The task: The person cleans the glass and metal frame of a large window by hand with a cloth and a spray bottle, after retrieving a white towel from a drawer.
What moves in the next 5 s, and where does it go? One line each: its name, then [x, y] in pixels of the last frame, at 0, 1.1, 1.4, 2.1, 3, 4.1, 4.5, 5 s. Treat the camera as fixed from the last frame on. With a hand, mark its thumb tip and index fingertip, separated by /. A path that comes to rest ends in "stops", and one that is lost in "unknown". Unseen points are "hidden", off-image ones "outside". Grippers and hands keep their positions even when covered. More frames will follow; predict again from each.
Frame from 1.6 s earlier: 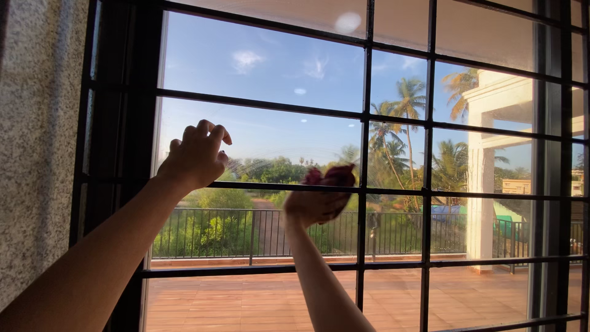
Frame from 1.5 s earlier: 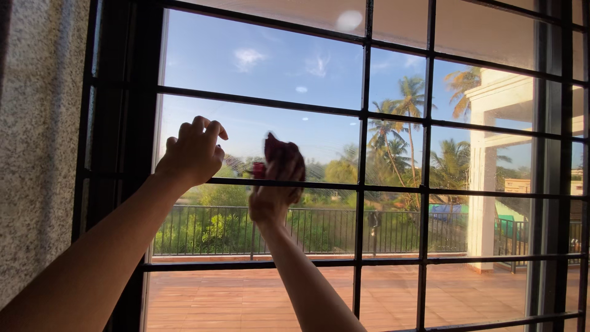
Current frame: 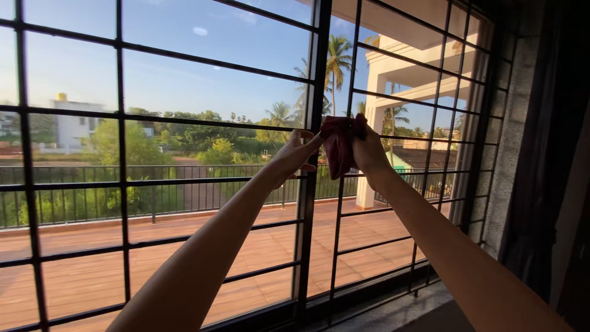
maroon cleaning cloth: [339, 140] [478, 221] [488, 227] [445, 241] [316, 202] [394, 191] [395, 188] [381, 159]
left hand: [323, 135]/[312, 136] [467, 220]/[465, 218] [444, 208]/[443, 210] [451, 202]/[447, 205] [366, 166]/[371, 152] [396, 176]/[400, 169] [384, 176]/[398, 166] [377, 147]/[383, 132]
right hand: [348, 129]/[339, 128] [521, 190]/[512, 196] [509, 190]/[503, 192] [444, 233]/[451, 223] [338, 196]/[337, 190] [371, 183]/[369, 185] [377, 196]/[384, 188] [396, 174]/[390, 169]

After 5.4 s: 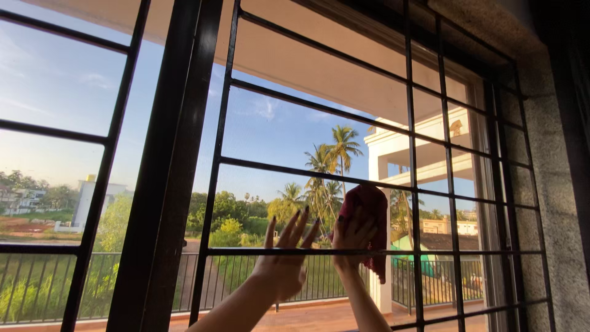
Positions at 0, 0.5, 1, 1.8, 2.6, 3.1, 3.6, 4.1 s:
maroon cleaning cloth: [366, 219] [344, 169] [336, 168] [294, 166] [301, 146] [444, 196] [323, 148] [433, 195]
left hand: [302, 270]/[317, 225] [319, 151]/[325, 123] [251, 89]/[243, 61] [244, 130]/[231, 95] [239, 142]/[221, 107] [233, 138]/[214, 103] stops
right hand: [335, 219]/[360, 207] [326, 197]/[333, 174] [311, 177]/[316, 152] [278, 184]/[286, 159] [269, 177]/[268, 164] [417, 161]/[426, 152] [321, 165]/[314, 144] [413, 179]/[420, 164]

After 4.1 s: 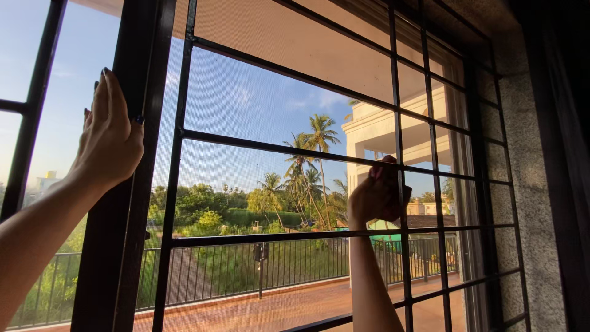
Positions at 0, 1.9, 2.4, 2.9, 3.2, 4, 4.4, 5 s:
maroon cleaning cloth: [391, 187] [472, 225] [426, 220] [403, 177] [354, 147] [332, 119] [405, 130] [346, 114]
right hand: [370, 171]/[377, 154] [458, 249]/[460, 226] [413, 216]/[413, 204] [376, 171]/[374, 162] [341, 142]/[338, 130] [310, 137]/[311, 105] [382, 123]/[395, 114] [322, 130]/[326, 105]

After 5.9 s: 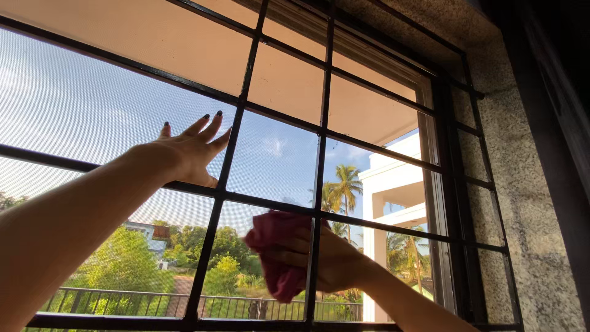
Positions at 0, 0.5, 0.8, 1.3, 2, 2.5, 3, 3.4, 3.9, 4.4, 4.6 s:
maroon cleaning cloth: [281, 249] [421, 270] [405, 161] [391, 178] [411, 155] [310, 121] [383, 137] [338, 91] [272, 62] [301, 54] [313, 60]
left hand: [218, 192]/[230, 133] [211, 196]/[228, 136] [211, 196]/[225, 136] [206, 192]/[220, 135] [203, 194]/[219, 136] [194, 192]/[217, 136] [187, 190]/[217, 137] [205, 188]/[225, 132] [213, 191]/[224, 131] [176, 178]/[190, 114] [174, 178]/[189, 115]
right hand: [290, 288]/[268, 247] [479, 246]/[504, 218] [397, 160]/[410, 124] [378, 161]/[384, 183] [426, 133]/[414, 136] [303, 98]/[308, 112] [387, 116]/[396, 118] [306, 78]/[325, 73] [262, 67]/[252, 38] [291, 50]/[280, 24] [307, 62]/[304, 30]

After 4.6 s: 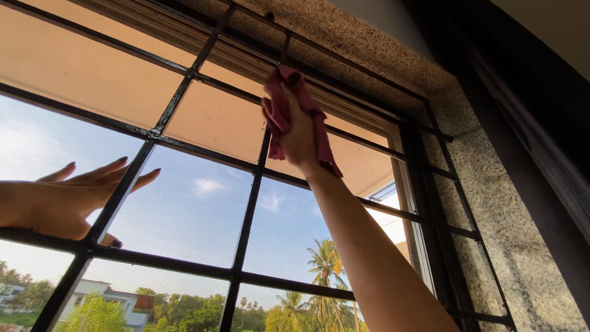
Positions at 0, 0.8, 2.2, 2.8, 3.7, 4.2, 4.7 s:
maroon cleaning cloth: [295, 115] hidden outside outside hidden hidden hidden
left hand: [125, 252]/[155, 176] [179, 251]/[214, 184] outside outside unknown

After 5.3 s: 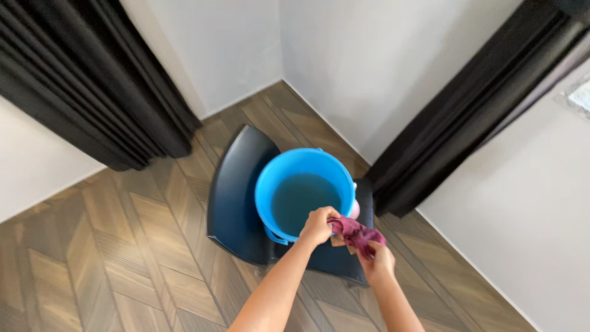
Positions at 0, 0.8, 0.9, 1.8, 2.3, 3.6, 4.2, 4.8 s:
maroon cleaning cloth: [358, 235] [326, 299] [326, 299] hidden hidden hidden hidden hidden
left hand: [329, 224]/[338, 216] [228, 212]/[233, 202] [182, 217]/[189, 207] unknown
right hand: [372, 241]/[370, 239] [287, 204]/[281, 200] [246, 199]/[239, 195] outside unknown

